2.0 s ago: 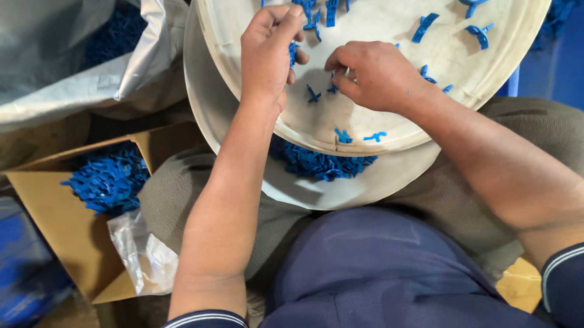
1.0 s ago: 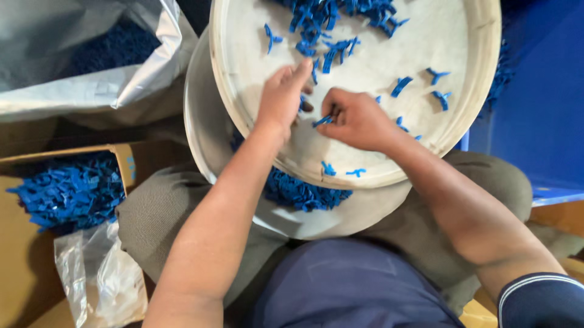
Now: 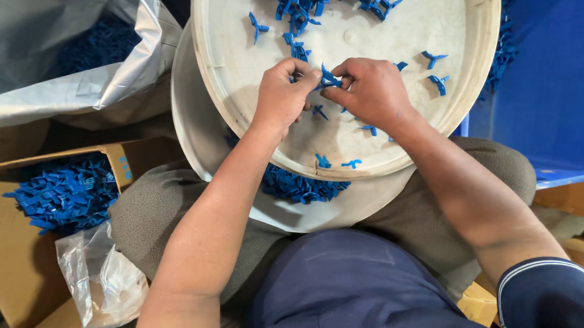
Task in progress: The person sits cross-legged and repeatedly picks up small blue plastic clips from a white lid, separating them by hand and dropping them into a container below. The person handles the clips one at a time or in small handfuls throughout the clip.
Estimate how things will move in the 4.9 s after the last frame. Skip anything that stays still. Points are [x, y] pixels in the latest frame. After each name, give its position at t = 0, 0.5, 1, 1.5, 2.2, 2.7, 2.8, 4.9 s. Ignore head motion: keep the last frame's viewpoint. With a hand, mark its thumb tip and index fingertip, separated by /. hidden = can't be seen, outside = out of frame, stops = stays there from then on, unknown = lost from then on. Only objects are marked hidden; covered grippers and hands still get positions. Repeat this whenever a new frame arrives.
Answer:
handful of small blue plastic clips: [294, 79] [313, 113] [303, 96] [297, 85] [288, 91] [300, 105] [299, 104] hidden
blue plastic clip: [328, 79] [363, 94] hidden hidden hidden hidden hidden hidden
left hand: [320, 73]/[314, 81] [340, 84]/[336, 104] [318, 70]/[321, 76] [310, 56]/[309, 62] [297, 61]/[297, 65] [287, 62]/[309, 79] [285, 64]/[306, 80] unknown
right hand: [330, 95]/[339, 80] [349, 109]/[336, 72] [351, 106]/[357, 99] [373, 88]/[364, 75] [326, 119]/[316, 108] [322, 111]/[320, 85] [337, 75]/[340, 49] [318, 66]/[318, 61]

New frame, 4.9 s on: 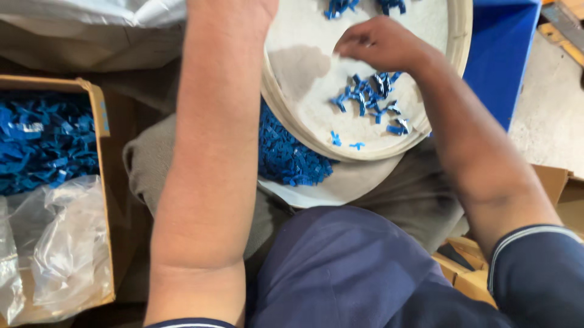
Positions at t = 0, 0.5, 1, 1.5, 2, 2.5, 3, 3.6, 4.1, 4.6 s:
handful of small blue plastic clips: hidden hidden hidden [310, 86] outside hidden hidden hidden hidden hidden
bunch of curved blue plastic clips: [372, 96] [372, 96] [372, 96] [372, 96] [372, 96] [372, 96] [387, 88] [359, 103] [351, 101] [350, 136]
right hand: [343, 52]/[340, 48] [324, 74]/[327, 69] [336, 69]/[336, 54] [332, 69]/[339, 52] [414, 97]/[418, 89] [403, 73]/[428, 47] [392, 117]/[412, 66] [362, 133]/[373, 71] [344, 115]/[346, 80] [355, 154]/[353, 124]

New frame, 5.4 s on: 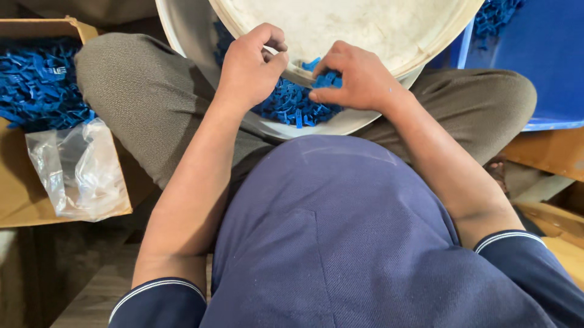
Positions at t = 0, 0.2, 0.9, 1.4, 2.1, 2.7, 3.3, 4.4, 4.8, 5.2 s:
blue plastic clip: hidden hidden hidden hidden hidden hidden hidden [372, 21] [384, 36] [408, 36]
left hand: [285, 57]/[282, 43] [289, 54]/[283, 38] [286, 20]/[279, 7] outside outside [330, 46]/[318, 20] [329, 45]/[328, 45] [353, 62]/[346, 64] [333, 37]/[331, 51] [312, 24]/[313, 34]
right hand: [314, 98]/[317, 75] [319, 110]/[321, 91] [333, 59]/[333, 50] outside [348, 35]/[339, 13] [348, 51]/[359, 1] [348, 62]/[354, 57] [351, 40]/[361, 23] [356, 44]/[356, 31] [381, 42]/[394, 32]

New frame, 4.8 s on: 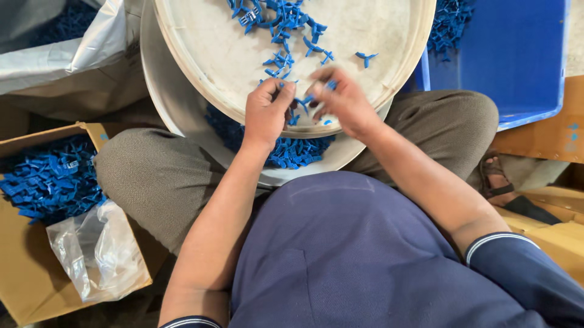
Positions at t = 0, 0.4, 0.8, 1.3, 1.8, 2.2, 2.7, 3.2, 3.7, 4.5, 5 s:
handful of small blue plastic clips: hidden hidden [269, 92] [299, 107] [245, 79] [250, 86] [244, 81] [238, 74] [248, 81] [262, 89] [295, 108]
blue plastic clip: [330, 86] [354, 78] [365, 66] stops
left hand: [294, 88]/[295, 99] [273, 82]/[276, 89] [285, 95]/[278, 86] [314, 107]/[306, 99] [255, 72]/[249, 63] [272, 74]/[263, 75] [299, 92]/[291, 99] [246, 59]/[241, 55] [303, 84]/[298, 96] [275, 72]/[270, 68] [302, 76]/[312, 81]
right hand: [314, 90]/[313, 80] [339, 83]/[347, 73] [311, 65]/[306, 46] [307, 97]/[301, 89] [316, 86]/[313, 54] [297, 94]/[296, 85] [311, 116]/[307, 110] [303, 84]/[300, 70] [309, 94]/[318, 90] [307, 71]/[310, 64] [308, 70]/[311, 61]

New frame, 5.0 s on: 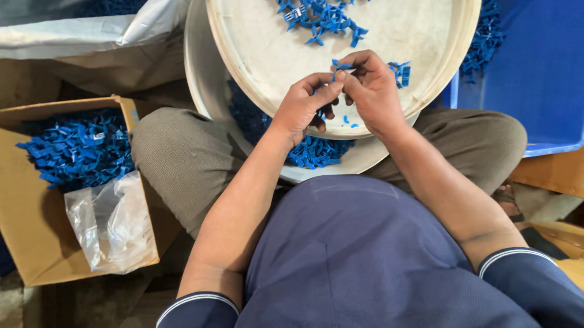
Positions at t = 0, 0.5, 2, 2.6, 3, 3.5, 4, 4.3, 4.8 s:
handful of small blue plastic clips: [321, 108] [322, 106] [299, 91] [309, 90] [305, 85] [322, 100] [330, 114] [333, 121] [330, 117]
tangled cluster of blue plastic clips: hidden hidden [352, 31] [357, 90] [336, 104] [369, 79] [356, 96] [358, 101] [366, 79]
blue plastic clip: [341, 67] [343, 79] hidden hidden hidden hidden hidden hidden hidden
left hand: [334, 77]/[340, 83] [325, 85]/[332, 93] [308, 70]/[306, 72] [332, 79]/[325, 80] [331, 83]/[324, 82] [343, 109]/[338, 103] [346, 130]/[353, 120] [346, 140]/[357, 126] [339, 94]/[340, 102]
right hand: [340, 71]/[344, 63] [337, 86]/[344, 78] [344, 50]/[353, 32] [359, 100]/[363, 90] [343, 118]/[345, 110] [388, 78]/[372, 73] [363, 94]/[363, 84] [357, 104]/[359, 91] [352, 77]/[370, 71]

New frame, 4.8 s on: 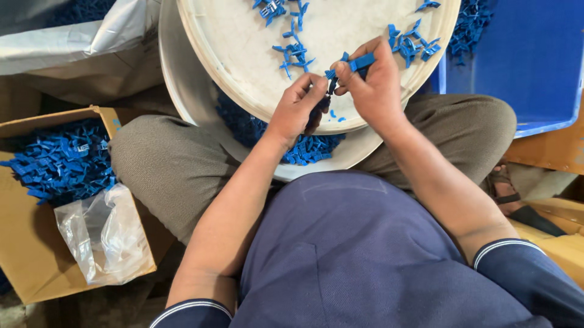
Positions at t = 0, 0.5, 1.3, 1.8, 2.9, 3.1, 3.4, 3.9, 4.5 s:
handful of small blue plastic clips: [318, 108] [318, 99] [270, 78] [275, 84] [298, 82] [295, 82] [308, 89] [300, 88] [264, 79]
tangled cluster of blue plastic clips: [351, 66] [351, 65] [383, 60] stops
left hand: [327, 83]/[328, 92] [318, 71]/[323, 82] [264, 54]/[265, 49] [276, 54]/[274, 55] [313, 68]/[314, 82] [315, 73]/[315, 83] [324, 85]/[320, 90] [317, 80]/[315, 72] [254, 60]/[257, 53]
right hand: [339, 64]/[358, 57] [339, 64]/[355, 60] [378, 64]/[385, 44] [308, 58]/[320, 51] [339, 55]/[352, 52] [341, 62]/[346, 55] [323, 74]/[325, 72] [324, 76]/[329, 76] [315, 68]/[314, 40]

